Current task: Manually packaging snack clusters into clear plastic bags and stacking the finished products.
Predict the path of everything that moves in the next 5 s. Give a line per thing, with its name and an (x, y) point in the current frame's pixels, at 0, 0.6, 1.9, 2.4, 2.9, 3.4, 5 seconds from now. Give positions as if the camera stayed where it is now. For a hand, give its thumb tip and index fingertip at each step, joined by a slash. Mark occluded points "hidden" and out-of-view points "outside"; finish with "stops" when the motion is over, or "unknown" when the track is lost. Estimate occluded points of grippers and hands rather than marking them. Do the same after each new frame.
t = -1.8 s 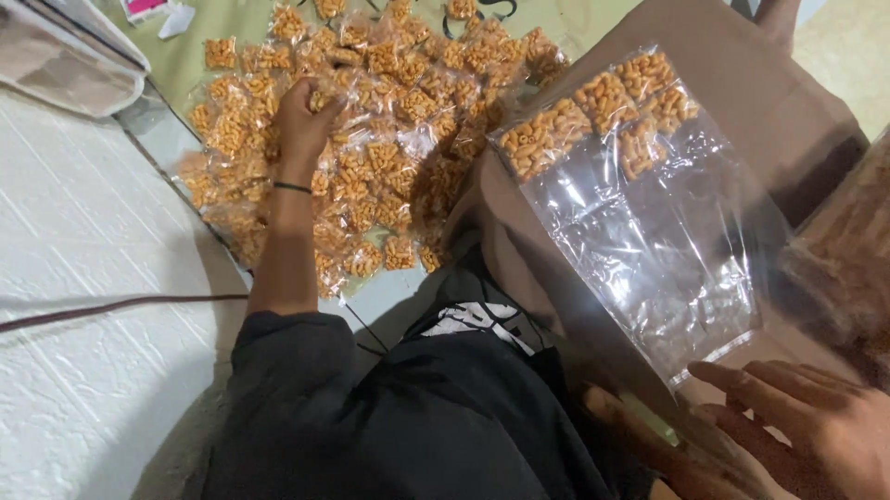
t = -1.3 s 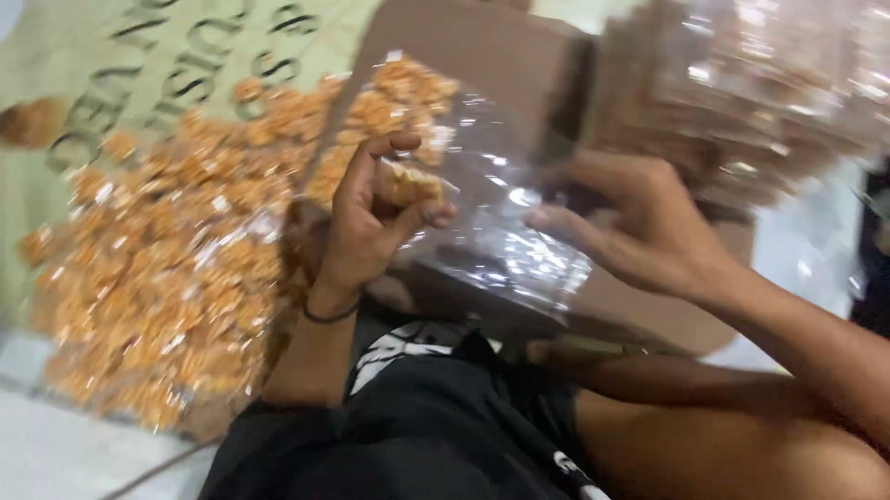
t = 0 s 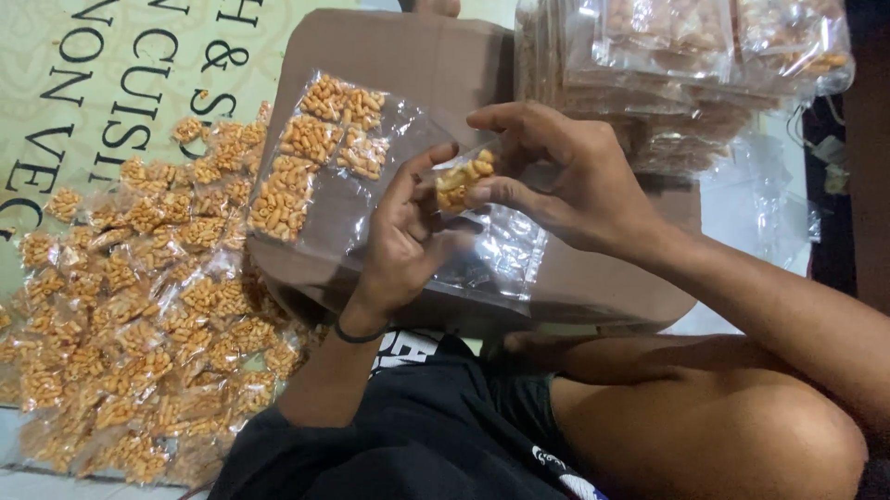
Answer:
clear plastic bag with snack packets: (389, 194) (398, 197) (396, 185) (385, 197) (376, 188) (410, 188) (381, 208)
small orange snack packet: (463, 181) (530, 177) (504, 226) (396, 207) (332, 186) (338, 168) (328, 187)
left hand: (465, 236)/(450, 154) (499, 250)/(484, 227) (504, 252)/(495, 250) (495, 255)/(489, 253) (488, 255)/(482, 249) (337, 180)/(321, 127) (161, 275)/(146, 268)
right hand: (475, 201)/(472, 121) (558, 194)/(562, 164) (535, 271)/(518, 244) (418, 242)/(384, 210) (364, 220)/(325, 180) (369, 233)/(331, 183) unknown

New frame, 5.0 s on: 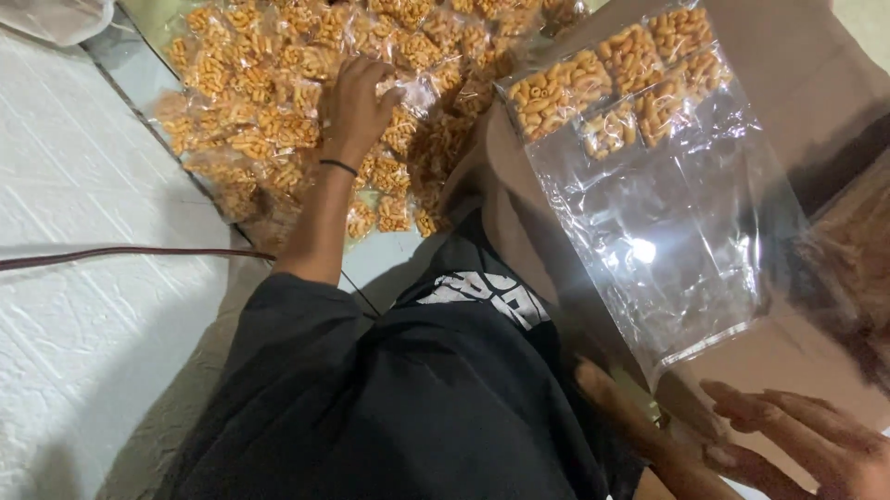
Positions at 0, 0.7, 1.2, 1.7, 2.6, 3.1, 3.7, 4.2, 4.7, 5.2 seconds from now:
clear plastic bag with snack packets: (647, 181) (647, 181) (647, 181) (647, 181) (647, 181) (647, 181) (647, 181) (647, 181) (648, 190) (661, 201)
small orange snack packet: hidden (406, 72) (586, 82) (811, 230) (865, 186) (875, 210) (836, 246) (880, 294) (837, 363) (774, 368)
left hand: (398, 88)/(394, 72) (395, 67)/(390, 67) (562, 43)/(563, 40) (885, 198)/outside (813, 209)/(807, 207) (818, 238)/(842, 171) (821, 271)/(843, 230) (837, 300)/(874, 295) (709, 372)/(712, 325) (704, 333)/(704, 328)

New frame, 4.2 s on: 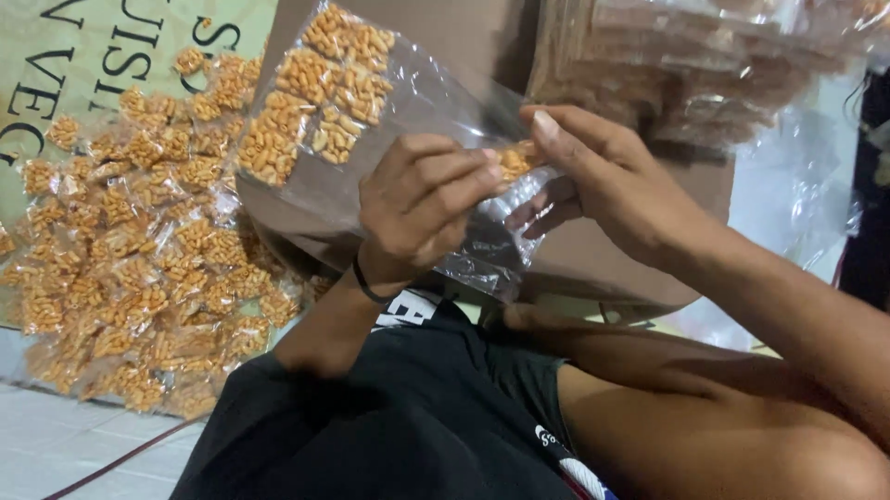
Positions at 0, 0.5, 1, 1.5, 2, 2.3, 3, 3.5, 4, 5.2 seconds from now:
clear plastic bag with snack packets: (396, 150) (401, 170) (417, 170) (418, 158) (412, 166) (408, 162) (405, 156) (425, 168) (385, 225) (376, 215)
small orange snack packet: (516, 162) (584, 208) (576, 232) (523, 230) (380, 201) (327, 189) (310, 181) hidden hidden hidden
left hand: (485, 192)/(502, 171) (525, 278)/(499, 242) (499, 252)/(495, 249) (499, 238)/(496, 232) (515, 251)/(516, 249) (519, 256)/(515, 252) (505, 281)/(504, 242) (383, 226)/(371, 181) (314, 222)/(304, 197) (316, 202)/(305, 196)
right hand: (546, 141)/(513, 117) (614, 223)/(612, 215) (615, 259)/(600, 243) (559, 262)/(530, 234) (444, 241)/(390, 210) (373, 212)/(331, 192) (380, 235)/(337, 199) (580, 243)/(551, 227) (518, 186)/(488, 148) (444, 194)/(436, 187)

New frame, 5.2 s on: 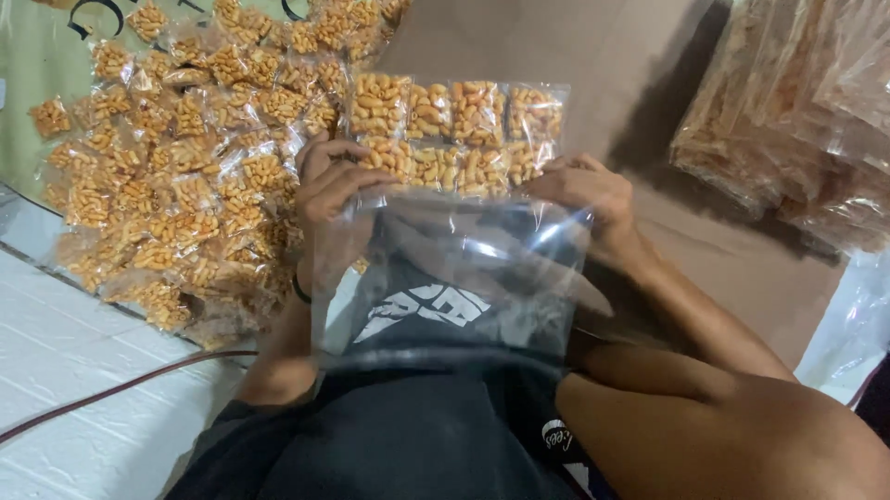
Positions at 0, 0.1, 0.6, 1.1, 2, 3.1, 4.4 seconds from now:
clear plastic bag with snack packets: (452, 208) (454, 203) (472, 160) (475, 152) (479, 146) (482, 128) (506, 183)
left hand: (405, 184)/(397, 175) (404, 182)/(396, 171) (374, 152)/(377, 166) (383, 141)/(380, 166) (416, 126)/(391, 105) (400, 150)/(417, 131) (384, 166)/(385, 99)
right hand: (539, 210)/(528, 199) (545, 188)/(547, 193) (580, 165)/(581, 188) (562, 121)/(573, 155) (556, 141)/(596, 81) (581, 165)/(585, 149) (566, 206)/(553, 148)

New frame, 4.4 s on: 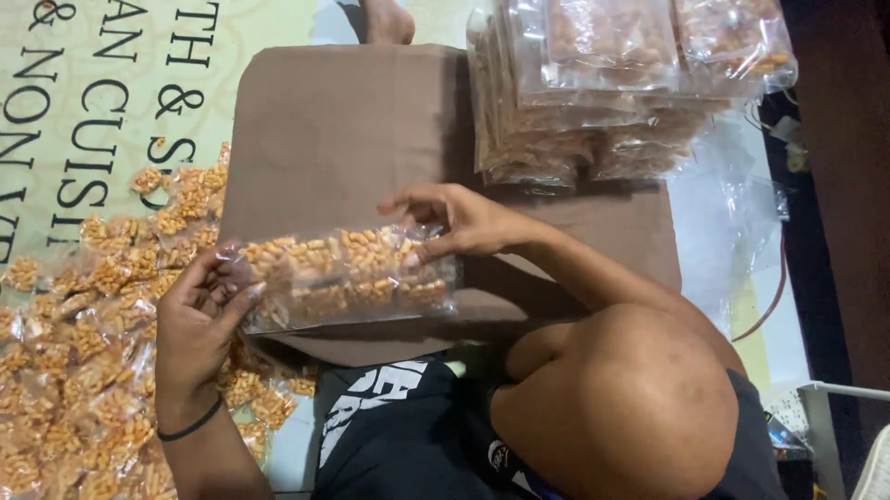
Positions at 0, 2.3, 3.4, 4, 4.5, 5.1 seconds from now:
clear plastic bag with snack packets: (348, 275) hidden (611, 35) stops
empty clear plastic bag: hidden hidden outside (479, 257) (366, 226) (358, 235)
left hand: (257, 298)/(234, 242) (347, 251)/(332, 231) (392, 247)/(372, 211) (432, 279)/(434, 217) (317, 263)/(264, 215) (272, 228)/(272, 229)
right hand: (419, 264)/(389, 222) (705, 101)/(724, 94) outside (443, 286)/(408, 155) (464, 236)/(436, 238) (445, 250)/(448, 248)

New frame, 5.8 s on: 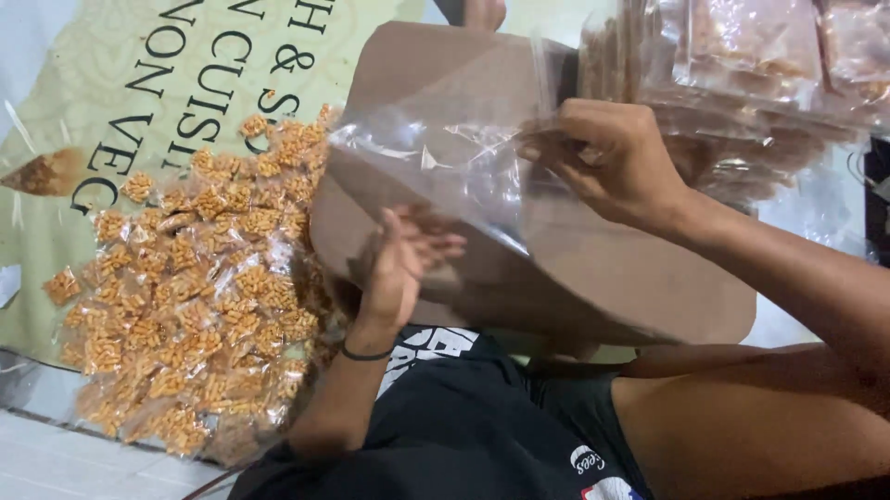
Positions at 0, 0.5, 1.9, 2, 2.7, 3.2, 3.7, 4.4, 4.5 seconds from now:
empty clear plastic bag: (452, 160) (487, 141) (444, 134) (444, 134) (444, 134) (444, 134) (444, 134) (444, 148) (444, 146)
small orange snack packet: hidden hidden (246, 207) (219, 200) (463, 162) (466, 153) (497, 159) (591, 241) (586, 245)
left hand: (372, 208)/(418, 199) (346, 192)/(345, 144) (258, 207)/(232, 198) (239, 198)/(215, 192) (468, 190)/(393, 104) (467, 198)/(459, 155) (488, 207)/(455, 133) (489, 216)/(482, 216) (487, 216)/(481, 218)
right hand: (531, 145)/(547, 165) (551, 258)/(553, 246) (554, 231)/(529, 211) (566, 237)/(528, 222) (479, 192)/(479, 152) (487, 193)/(489, 153) (523, 154)/(510, 108) (621, 235)/(610, 225) (615, 239)/(600, 230)

